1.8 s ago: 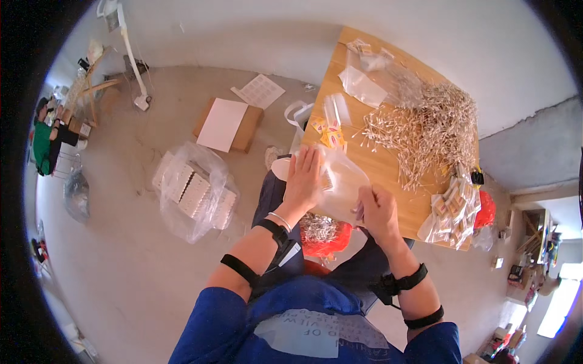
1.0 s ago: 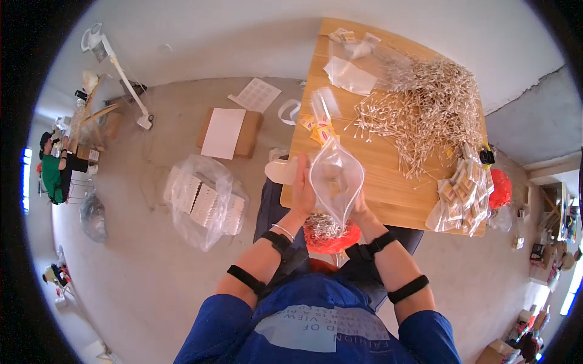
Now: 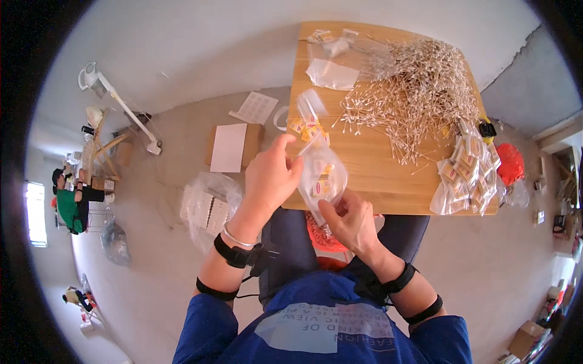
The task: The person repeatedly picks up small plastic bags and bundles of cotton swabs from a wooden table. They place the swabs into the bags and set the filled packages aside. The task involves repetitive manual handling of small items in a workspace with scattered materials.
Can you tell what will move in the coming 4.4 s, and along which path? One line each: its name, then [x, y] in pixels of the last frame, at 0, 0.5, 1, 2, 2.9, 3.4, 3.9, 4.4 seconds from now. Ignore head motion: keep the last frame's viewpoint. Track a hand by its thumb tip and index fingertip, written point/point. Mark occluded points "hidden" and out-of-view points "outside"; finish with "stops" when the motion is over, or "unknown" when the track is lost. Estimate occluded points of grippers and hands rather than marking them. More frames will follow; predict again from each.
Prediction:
large clear zip bag: [322, 177] [312, 174] [306, 170] [288, 175] [274, 183] [287, 177] [293, 178] [284, 183]
small packet of cotton swabs: [322, 185] hidden hidden [302, 180] [294, 180] [309, 178] hidden hidden
left hand: [295, 161]/[289, 144] [322, 175]/[323, 178] [328, 175]/[330, 181] [297, 190]/[299, 176] [287, 189]/[291, 175] [304, 185]/[306, 174] [311, 190]/[315, 175] [308, 187]/[309, 178]
right hand: [321, 204]/[335, 209] [309, 196]/[313, 199] [289, 191]/[298, 194] [264, 208]/[265, 202] [241, 218]/[236, 204] [256, 211]/[256, 202] [309, 197]/[309, 198] [329, 199]/[336, 184]

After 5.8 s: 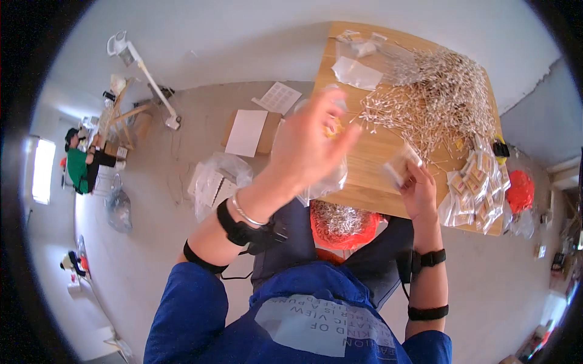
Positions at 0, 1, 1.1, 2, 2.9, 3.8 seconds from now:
large clear zip bag: [326, 173] [340, 159] [343, 159] [368, 175] [372, 181] [368, 185]
small packet of cotton swabs: hidden [320, 163] [324, 164] [348, 167] [349, 170] [346, 171]
small packet of cotton swabs: [402, 167] hidden hidden [363, 183] [358, 185] [346, 188]
left hand: [353, 131]/[338, 99] [360, 187]/[356, 167] [358, 188]/[354, 168] [333, 194]/[330, 185] [336, 195]/[327, 188] [333, 197]/[329, 192]
right hand: [410, 163]/[405, 157] [359, 180]/[358, 174] [362, 183]/[361, 176] [368, 188]/[368, 191] [358, 188]/[364, 188] [349, 177]/[354, 195]

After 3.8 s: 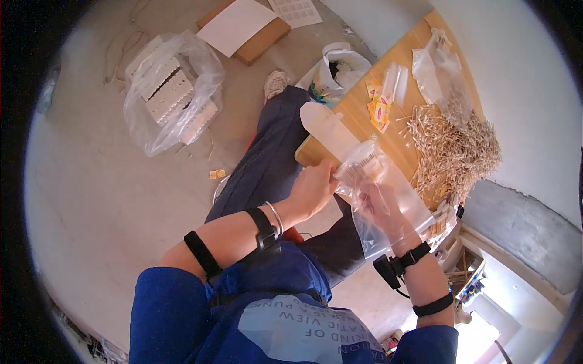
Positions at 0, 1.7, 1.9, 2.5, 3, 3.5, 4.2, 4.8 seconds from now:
small packet of cotton swabs: [357, 184] [356, 185] [356, 185] [355, 183] [390, 208] [451, 217] hidden hidden
left hand: [336, 182]/[331, 172] [339, 178]/[335, 188] [339, 176]/[334, 189] [337, 182]/[332, 189] [333, 181]/[330, 186] [330, 181]/[328, 185] stops
right hand: [369, 178]/[360, 195] [363, 184]/[359, 188] [363, 182]/[359, 187] [363, 183]/[359, 182] [390, 196]/[391, 202] [461, 223]/[456, 218] [389, 224]/[389, 214] [370, 179]/[371, 164]

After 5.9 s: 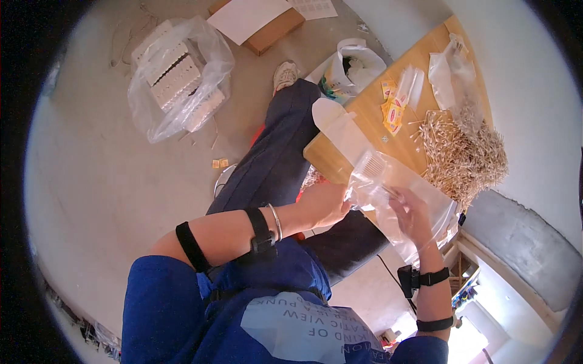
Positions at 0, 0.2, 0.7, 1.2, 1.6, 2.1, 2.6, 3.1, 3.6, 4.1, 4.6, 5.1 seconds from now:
large clear zip bag: [401, 202] [396, 200] [382, 194] [383, 197] [391, 191] [404, 199] [401, 192] [385, 169] [378, 169] [379, 168] [345, 157] [353, 165]
small packet of cotton swabs: [372, 167] [369, 167] [351, 165] [354, 161] [361, 162] hidden hidden hidden hidden hidden hidden [373, 171]
small packet of cotton swabs: hidden hidden hidden hidden hidden hidden [420, 197] [420, 197] [420, 197] [420, 197] [420, 197] [407, 186]
left hand: [348, 203]/[336, 200] [344, 204]/[330, 199] [356, 228]/[339, 231] [339, 197]/[365, 177] [337, 175]/[359, 161] [423, 208]/[454, 205] [389, 191]/[393, 187] [347, 163]/[357, 159] [344, 167]/[349, 160] [340, 161]/[347, 153] [362, 173]/[362, 161] [354, 161]/[363, 150]
right hand: [391, 203]/[392, 193] [382, 194]/[384, 181] [364, 187]/[365, 175] [423, 223]/[430, 214] [435, 192]/[424, 199] [431, 189]/[421, 192] [416, 209]/[427, 199] [401, 214]/[429, 200] [402, 211]/[428, 199] [409, 215]/[432, 208] [400, 187]/[407, 181] [406, 189]/[416, 179]

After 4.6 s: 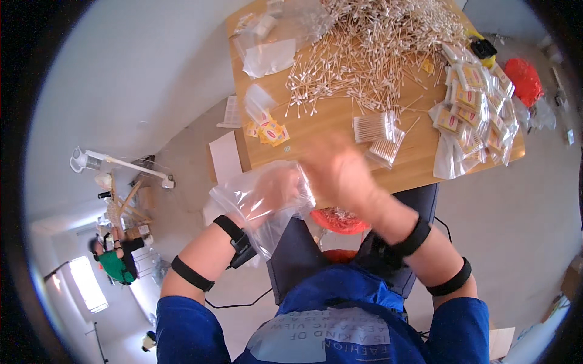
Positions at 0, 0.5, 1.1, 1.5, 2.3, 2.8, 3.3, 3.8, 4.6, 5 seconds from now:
large clear zip bag: [264, 202] [266, 202] [252, 208] [230, 225] [246, 211] [245, 212] [244, 211] [242, 214] [250, 207] [252, 206]
small packet of cotton swabs: hidden [291, 183] hidden hidden [263, 202] [254, 207] [246, 211] [238, 211] [246, 203] [255, 202]
small packet of cotton swabs: [374, 127] [378, 126] [386, 130] [409, 146] [398, 135] [389, 129] [362, 158] [366, 154] [372, 149] [370, 160]
small packet of cotton swabs: [386, 149] [386, 149] [386, 149] [387, 170] [380, 154] [369, 153] hidden hidden [348, 176] [340, 184]
left hand: [294, 191]/[296, 179] [259, 203]/[264, 188] [206, 213]/[196, 203] [223, 234]/[207, 222] [215, 231]/[200, 218] [227, 228]/[212, 213] [228, 224]/[215, 212] [232, 220]/[222, 209] [247, 220]/[235, 200] [242, 218]/[228, 198]
right hand: [308, 170]/[306, 159] [383, 128]/[379, 108] [387, 133]/[388, 115] [411, 149]/[410, 144] [384, 151]/[413, 144] [384, 147]/[405, 123] [369, 171]/[366, 144] [372, 168]/[377, 153] [371, 159]/[373, 125] [367, 173]/[371, 133]

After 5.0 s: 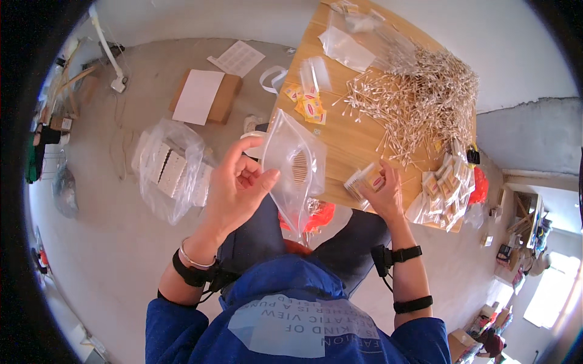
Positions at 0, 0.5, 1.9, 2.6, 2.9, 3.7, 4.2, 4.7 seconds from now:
large clear zip bag: [295, 168] [295, 170] [271, 162] [299, 166] [307, 165] [323, 190] [316, 181] [299, 179]
small packet of cotton swabs: [302, 167] [302, 167] [307, 166] [327, 168] [313, 168] hidden hidden hidden
small packet of cotton swabs: [368, 180] [367, 178] [356, 184] [354, 181] [366, 174] [341, 165] [344, 169] [344, 161]
small packet of cotton swabs: [360, 188] [363, 183] [342, 184] [345, 183] [362, 177] [345, 171] [347, 174] [347, 166]
left hand: [276, 175]/[262, 144] [276, 178]/[262, 146] [233, 150]/[234, 130] [265, 159]/[257, 135] [284, 165]/[278, 141] [305, 164]/[302, 151] [325, 172]/[319, 159] [321, 192]/[309, 158]
right hand: [361, 188]/[381, 162] [354, 184]/[384, 165] [354, 195]/[367, 175] [354, 194]/[363, 170] [362, 190]/[369, 171] [332, 198]/[337, 172] [331, 197]/[334, 168] [333, 184]/[334, 163]

